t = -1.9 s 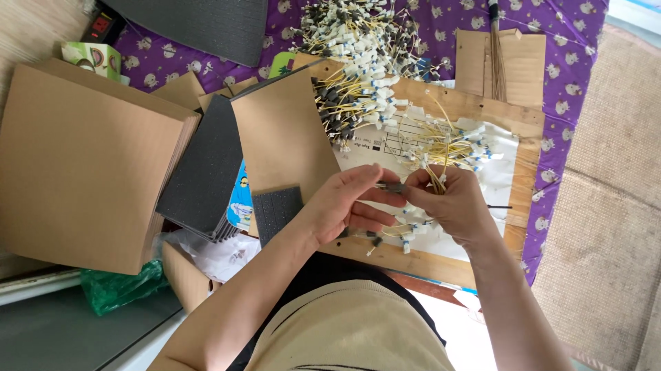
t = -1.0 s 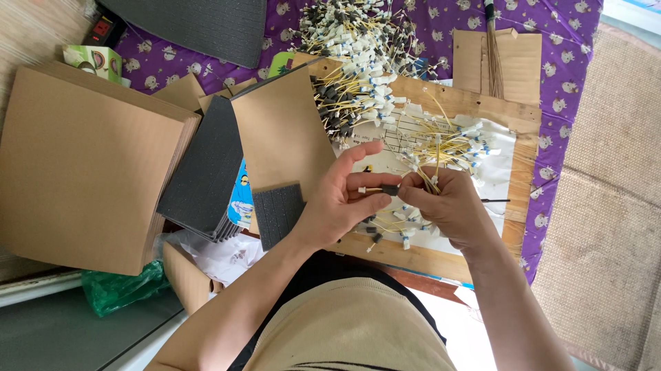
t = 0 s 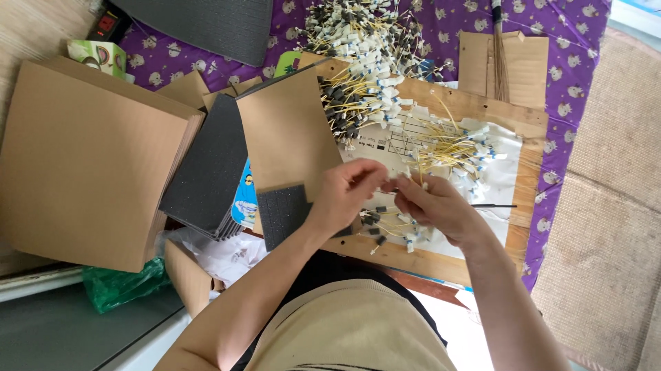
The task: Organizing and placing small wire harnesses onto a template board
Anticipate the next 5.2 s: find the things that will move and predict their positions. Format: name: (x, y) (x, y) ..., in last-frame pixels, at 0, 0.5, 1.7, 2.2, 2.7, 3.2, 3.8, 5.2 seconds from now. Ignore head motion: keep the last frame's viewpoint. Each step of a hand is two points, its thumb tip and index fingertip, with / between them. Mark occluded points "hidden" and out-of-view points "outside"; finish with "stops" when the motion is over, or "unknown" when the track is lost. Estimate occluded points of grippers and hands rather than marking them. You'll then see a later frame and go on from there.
bunch of yellow wire harnesses: (418, 188) (401, 178) (403, 181) (403, 179) (405, 179) (410, 175) (419, 176) (415, 177)
small dark foam piece: hidden hidden hidden (379, 193) (386, 183) (389, 182) (393, 168) (393, 177)
left hand: (385, 174)/(389, 173) (367, 166)/(363, 166) (338, 221)/(336, 204) (382, 204)/(368, 203) (388, 186)/(377, 195) (394, 192)/(388, 215) (389, 178)/(393, 168) (399, 195)/(393, 143)
right hand: (396, 173)/(395, 202) (376, 176)/(382, 173) (390, 182)/(392, 178) (396, 185)/(400, 181) (399, 184)/(401, 181) (404, 174)/(404, 176) (412, 164)/(409, 176) (407, 169)/(410, 184)

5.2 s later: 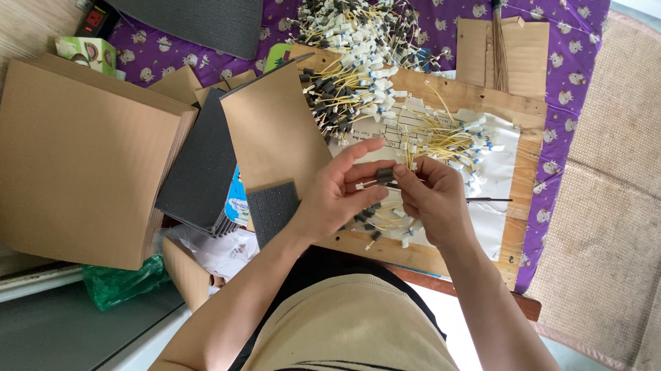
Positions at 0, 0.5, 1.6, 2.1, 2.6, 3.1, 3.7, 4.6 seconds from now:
bunch of yellow wire harnesses: (407, 175) (403, 179) (389, 182) (398, 182) (398, 183) (398, 182) (399, 181) (416, 184)
small dark foam piece: hidden hidden hidden hidden hidden (366, 193) (381, 181) (387, 171)
left hand: (389, 194)/(383, 140) (384, 187)/(390, 161) (359, 161)/(354, 163) (340, 172)/(341, 176) (320, 215)/(321, 202) (367, 204)/(356, 202) (385, 179)/(370, 189) (358, 154)/(387, 169)
right hand: (399, 167)/(402, 182) (393, 172)/(395, 186) (376, 183)/(376, 179) (389, 179)/(393, 177) (387, 185)/(393, 182) (389, 187)/(394, 178) (384, 181)/(394, 179) (394, 192)/(400, 189)

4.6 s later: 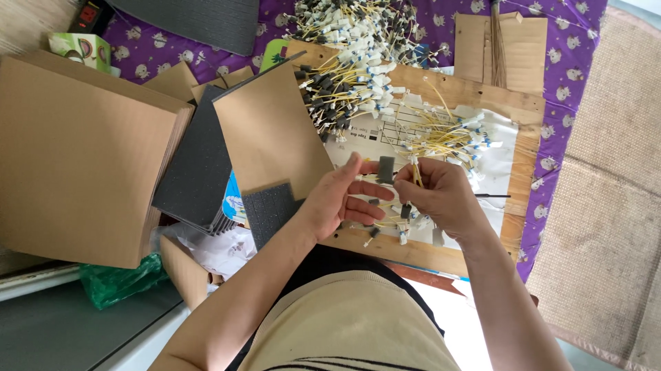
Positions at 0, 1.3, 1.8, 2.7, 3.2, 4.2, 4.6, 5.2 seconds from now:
bunch of yellow wire harnesses: (415, 181) (414, 188) (399, 191) (397, 185) (401, 187) stops
small dark foam piece: (386, 169) (383, 187) hidden hidden hidden hidden hidden hidden
left hand: (357, 152)/(386, 167) (385, 195)/(379, 181) (386, 170)/(388, 165) (317, 200)/(323, 190) (306, 223)/(305, 210) (377, 186)/(365, 193) (381, 185)/(367, 193) (384, 175)/(369, 190)
right hand: (393, 190)/(399, 187) (389, 192)/(388, 185) (377, 198)/(377, 195) (382, 191)/(385, 195) (391, 190)/(390, 203) (396, 180)/(397, 195) (396, 180)/(396, 195) (390, 190)/(392, 201)

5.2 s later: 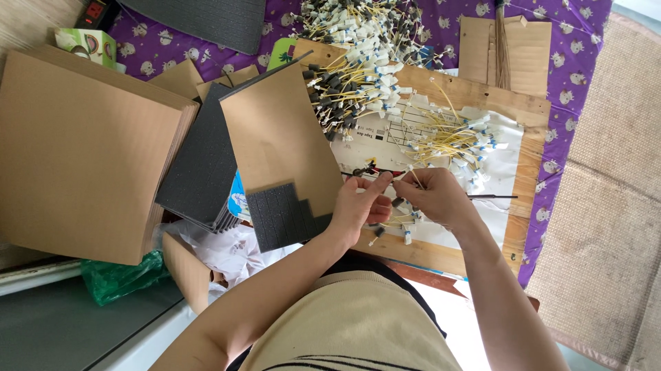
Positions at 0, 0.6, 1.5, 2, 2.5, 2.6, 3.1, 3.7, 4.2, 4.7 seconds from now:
bunch of yellow wire harnesses: (409, 183) (415, 192) (409, 203) (408, 207) (407, 210) (405, 210) (411, 202) (409, 207) (404, 206) (402, 208)
small dark foam piece: (387, 179) (389, 181) (386, 193) (387, 199) (387, 206) (385, 204) (390, 199) (396, 195) (390, 193) (385, 194)
left hand: (392, 173)/(375, 187) (380, 174)/(394, 195) (386, 197)/(384, 165) (386, 211)/(383, 160) (389, 210)/(384, 153) (385, 206)/(387, 158) (397, 204)/(406, 188) (395, 201)/(400, 190) (389, 199)/(394, 194) (385, 201)/(391, 192)
right hand: (397, 187)/(398, 198) (408, 192)/(405, 207) (399, 206)/(407, 220) (399, 207)/(406, 220) (398, 210)/(399, 222) (394, 207)/(395, 219) (419, 201)/(401, 188) (427, 194)/(421, 179) (439, 207)/(430, 184) (437, 221)/(431, 211)

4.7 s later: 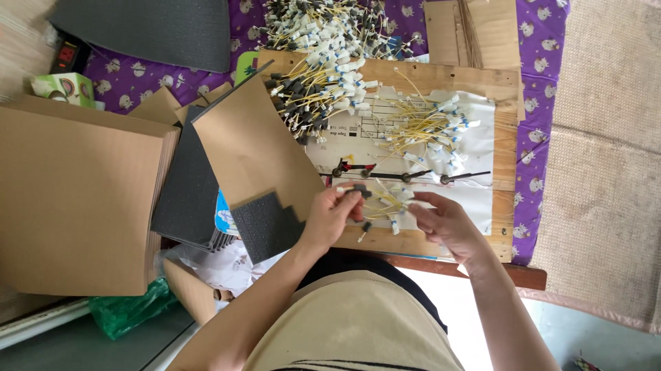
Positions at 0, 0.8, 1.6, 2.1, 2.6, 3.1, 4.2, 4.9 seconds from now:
yellow wire harness with white connectors: (418, 206) (415, 202) (362, 169) (360, 169) (361, 167) (364, 167) (372, 183) (372, 184)
small dark foam piece: hidden hidden hidden hidden (301, 192) (357, 173) (364, 192) (363, 187)
left hand: (360, 195)/(365, 186) (355, 217)/(360, 189) (328, 164)/(330, 169) (270, 215)/(271, 198) (302, 202)/(294, 195) (358, 176)/(349, 183) (363, 191)/(365, 174) (364, 195)/(346, 150)
right hand: (413, 208)/(409, 198) (423, 210)/(408, 204) (357, 167)/(361, 161) (360, 167)/(364, 165) (364, 174)/(360, 169) (367, 171)/(358, 166) (373, 181)/(375, 182) (377, 190)/(375, 193)

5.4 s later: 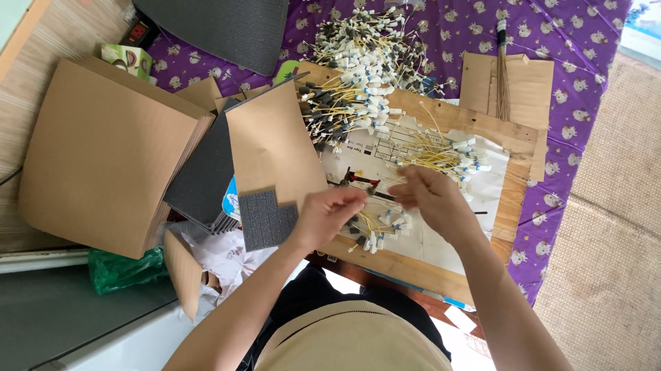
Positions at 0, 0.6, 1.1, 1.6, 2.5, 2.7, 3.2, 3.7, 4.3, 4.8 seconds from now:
yellow wire harness with white connectors: hidden (371, 181) (372, 183) (370, 182) (370, 182) (371, 182) (374, 190) (379, 191) (380, 211) hidden
small dark foam piece: hidden hidden hidden (263, 211) (360, 185) (362, 185) (363, 185) (370, 188) hidden hidden
left hand: (359, 207)/(368, 194) (364, 188)/(367, 189) (275, 191)/(284, 184) (268, 218)/(259, 202) (360, 184)/(351, 192) (365, 179)/(354, 192) (355, 168)/(370, 178) (345, 172)/(357, 160) (368, 211)/(373, 208) (277, 199)/(282, 190)
right hand: (408, 173)/(397, 174) (366, 167)/(370, 148) (374, 188)/(373, 182) (373, 188)/(372, 181) (372, 186)/(367, 180) (374, 189)/(369, 179) (375, 192)/(376, 190) (385, 197)/(383, 196) (421, 166)/(417, 159) (445, 136)/(445, 133)

